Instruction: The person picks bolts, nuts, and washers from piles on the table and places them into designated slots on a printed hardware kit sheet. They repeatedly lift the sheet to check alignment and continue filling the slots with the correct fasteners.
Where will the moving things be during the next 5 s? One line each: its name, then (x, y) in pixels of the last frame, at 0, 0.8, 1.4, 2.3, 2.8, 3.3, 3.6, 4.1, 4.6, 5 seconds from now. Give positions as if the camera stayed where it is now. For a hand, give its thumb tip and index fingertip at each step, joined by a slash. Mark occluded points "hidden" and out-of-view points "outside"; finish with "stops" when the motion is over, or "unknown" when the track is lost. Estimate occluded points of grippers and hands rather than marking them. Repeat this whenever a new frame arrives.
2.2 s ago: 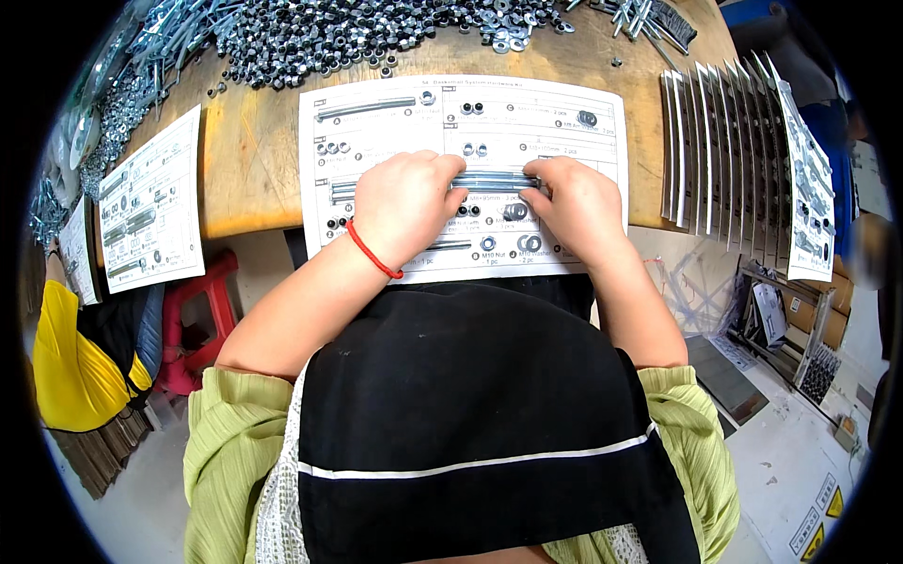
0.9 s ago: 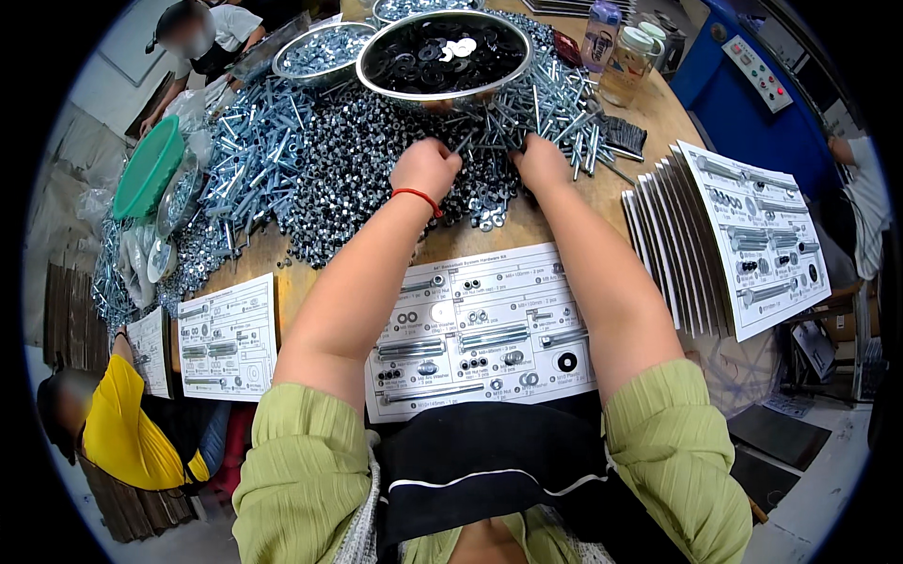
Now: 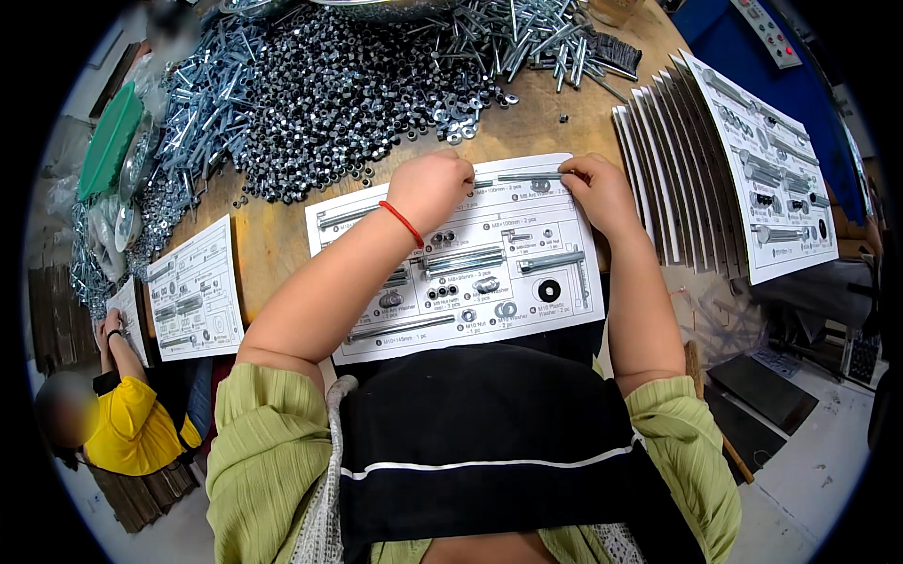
printed hardware kit sheet: (459, 257) (459, 257) (459, 257) (459, 257) (459, 257) (459, 257) (454, 260) (451, 262) (450, 237) (602, 146)
pair of long thin bolts: (516, 178) (511, 180) (496, 183) stops
pair of long thin bolts: hidden hidden hidden (513, 198) (507, 207) (711, 111) stops
left hand: (467, 186)/(464, 184) (461, 191)/(455, 177) (389, 193)/(377, 184) (458, 211)/(453, 213) (450, 221)/(448, 221) (358, 244)/(342, 217) (328, 301)/(310, 272) (313, 268)/(327, 257) (190, 266)/(230, 231) (217, 121)/(287, 74)
right hand: (565, 179)/(565, 170) (561, 134)/(562, 127) (552, 85)/(568, 87) (561, 205)/(554, 199) (555, 208)/(549, 205) (591, 231)/(589, 203) (589, 273)/(598, 242) (598, 258)/(609, 227) (667, 255)/(682, 193) (809, 198)/(806, 160)

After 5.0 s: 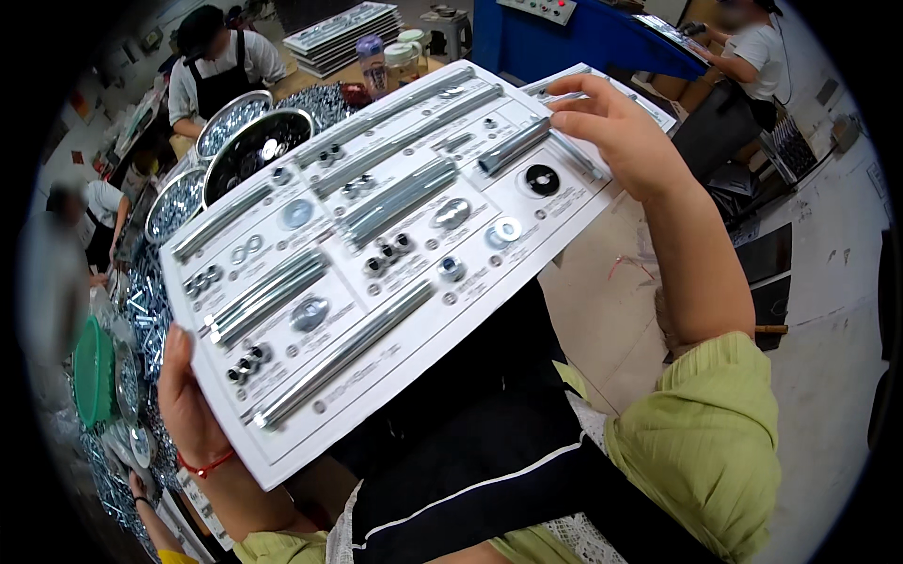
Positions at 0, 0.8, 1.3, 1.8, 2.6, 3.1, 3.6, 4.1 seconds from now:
printed hardware kit sheet: (384, 233) (468, 156) (464, 161) (448, 163) (430, 171) (231, 266) stops
printed hardware kit sheet: (202, 505) (202, 505) (202, 505) (202, 505) (202, 505) (202, 505) (226, 434) (230, 434)
left hand: (181, 339)/(202, 300) (366, 192)/(366, 179) (364, 199)/(363, 190) (371, 205)/(371, 201) (360, 210)/(362, 206) (274, 275)/(274, 266) (223, 482)/(224, 494) (225, 498)/(224, 493)
right hand: (551, 119)/(547, 89) (588, 69)/(591, 75) (581, 70)/(584, 80) (565, 108)/(560, 106) (553, 154)/(550, 145) (484, 264)/(475, 246) (332, 306)/(340, 312) (319, 328)/(326, 332)

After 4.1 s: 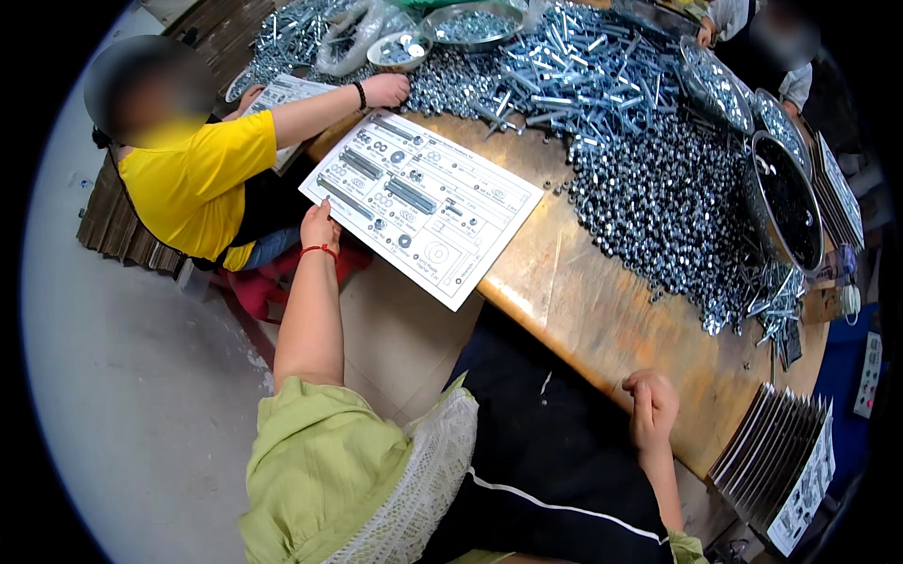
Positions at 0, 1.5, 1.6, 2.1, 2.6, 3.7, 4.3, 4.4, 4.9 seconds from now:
printed hardware kit sheet: (419, 202) (442, 230) stops
small bunch of silver arc washers: hidden hidden (547, 171) (521, 150) (414, 176) (380, 211) stops
left hand: (322, 201)/(330, 198) (322, 256)/(311, 262) (318, 238)/(307, 243) (359, 170)/(364, 170) (384, 181)/(386, 178) (362, 188)/(367, 177) (365, 169)/(369, 161) (362, 192)/(365, 182) (359, 180)/(364, 165)
right hand: (637, 382)/(630, 390) (561, 208)/(571, 205) (551, 179)/(557, 173) (520, 150)/(522, 154) (411, 178)/(413, 180) (381, 220)/(389, 205) (541, 176)/(556, 171) (486, 175)/(502, 170) (401, 207)/(413, 193)

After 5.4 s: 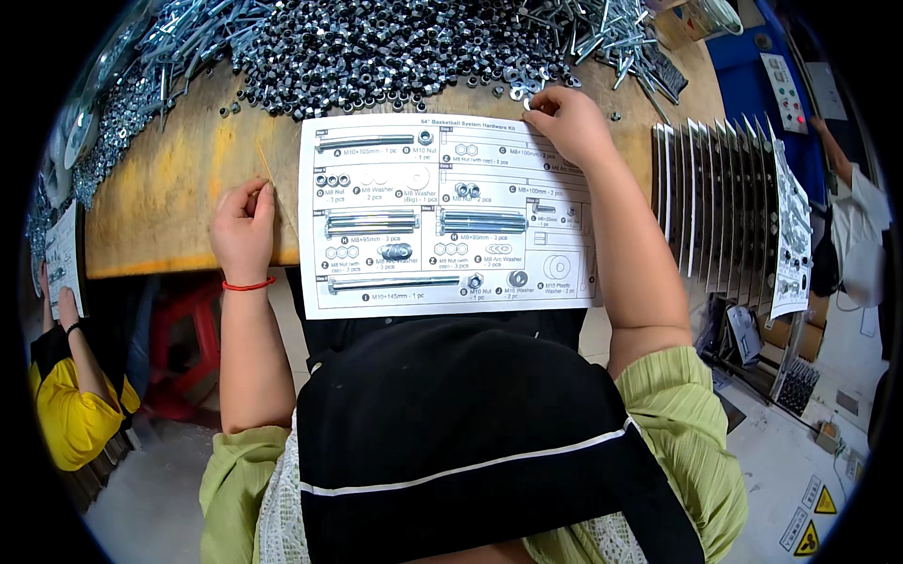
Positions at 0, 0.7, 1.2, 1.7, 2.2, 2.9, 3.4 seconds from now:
small bunch of silver arc washers: hidden hidden hidden hidden (531, 101) (499, 250) (502, 250)
left hand: (267, 188)/(262, 183) (267, 188)/(263, 184) (270, 186)/(264, 183) (266, 186)/(262, 184) (267, 186)/(262, 182) (478, 257)/(481, 245) (451, 239)/(451, 214)
right hand: (531, 111)/(534, 107) (535, 103)/(541, 99) (554, 91)/(553, 87) (558, 128)/(566, 122) (534, 111)/(537, 103) (513, 254)/(506, 243) (532, 222)/(531, 203)

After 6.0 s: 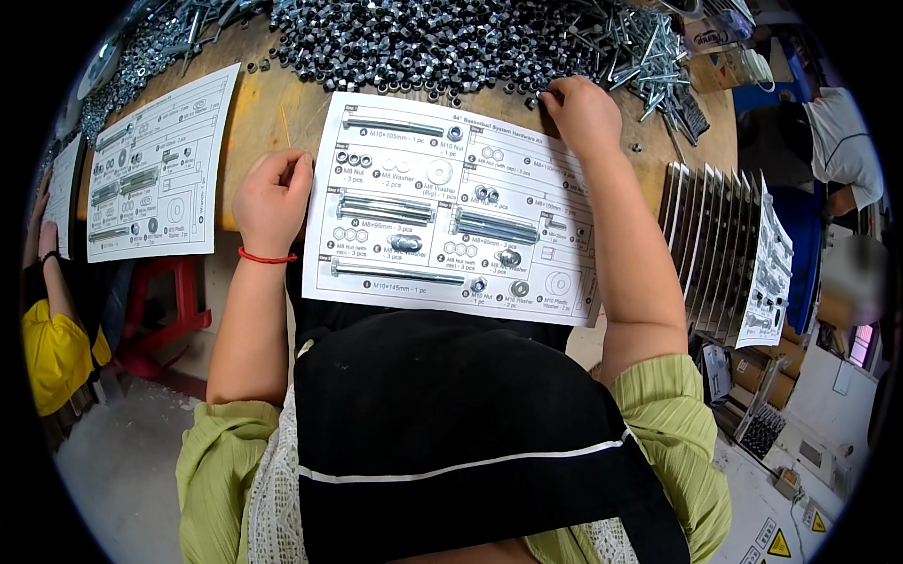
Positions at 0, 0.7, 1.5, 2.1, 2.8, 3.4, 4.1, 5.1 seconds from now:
small bunch of silver arc washers: (543, 96) (589, 187) stops
thick silver socket wrench: hidden hidden hidden hidden hidden (524, 127) (571, 258) (573, 261)
left hand: (305, 160)/(300, 159) (297, 156)/(293, 154) (295, 153)/(290, 153) (305, 161)/(302, 160) (241, 19)/(241, 11) (489, 137)/(490, 113) (295, 159)/(291, 144) (308, 163)/(306, 161)
right hand: (548, 93)/(554, 93) (593, 191)/(594, 180) (582, 190)/(586, 174) (615, 198)/(619, 192) (626, 200)/(620, 206) (602, 199)/(633, 166) (581, 263)/(587, 248) outside

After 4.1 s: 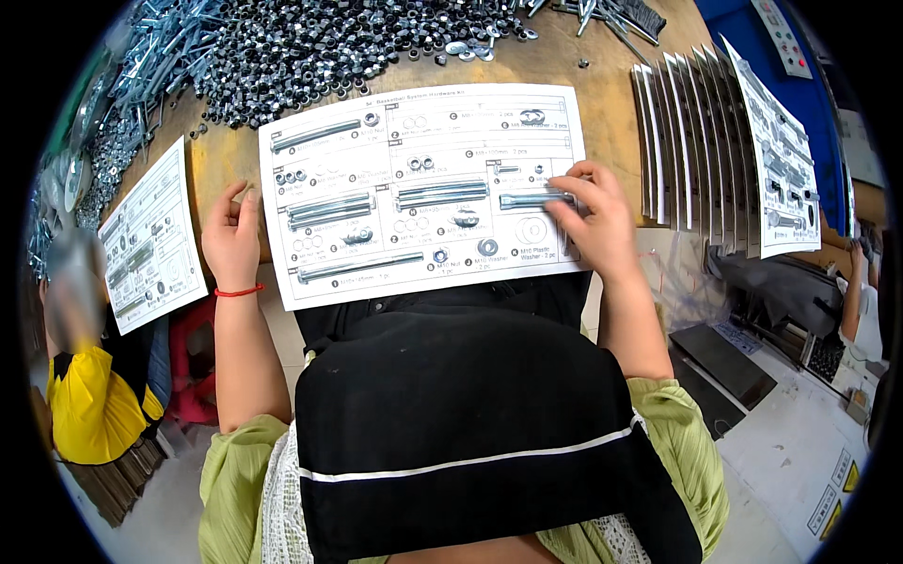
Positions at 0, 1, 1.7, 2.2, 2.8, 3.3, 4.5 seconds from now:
black plastic washer: hidden hidden hidden hidden hidden outside (538, 232)
left hand: (250, 195)/(245, 184) (263, 195)/(263, 193) (261, 197)/(261, 195) (262, 197)/(261, 192) (262, 193)/(261, 192) (263, 191)/(264, 191) (292, 216)/(267, 182)
right hand: (554, 203)/(555, 185) outside outside outside outside outside (584, 205)/(599, 183)

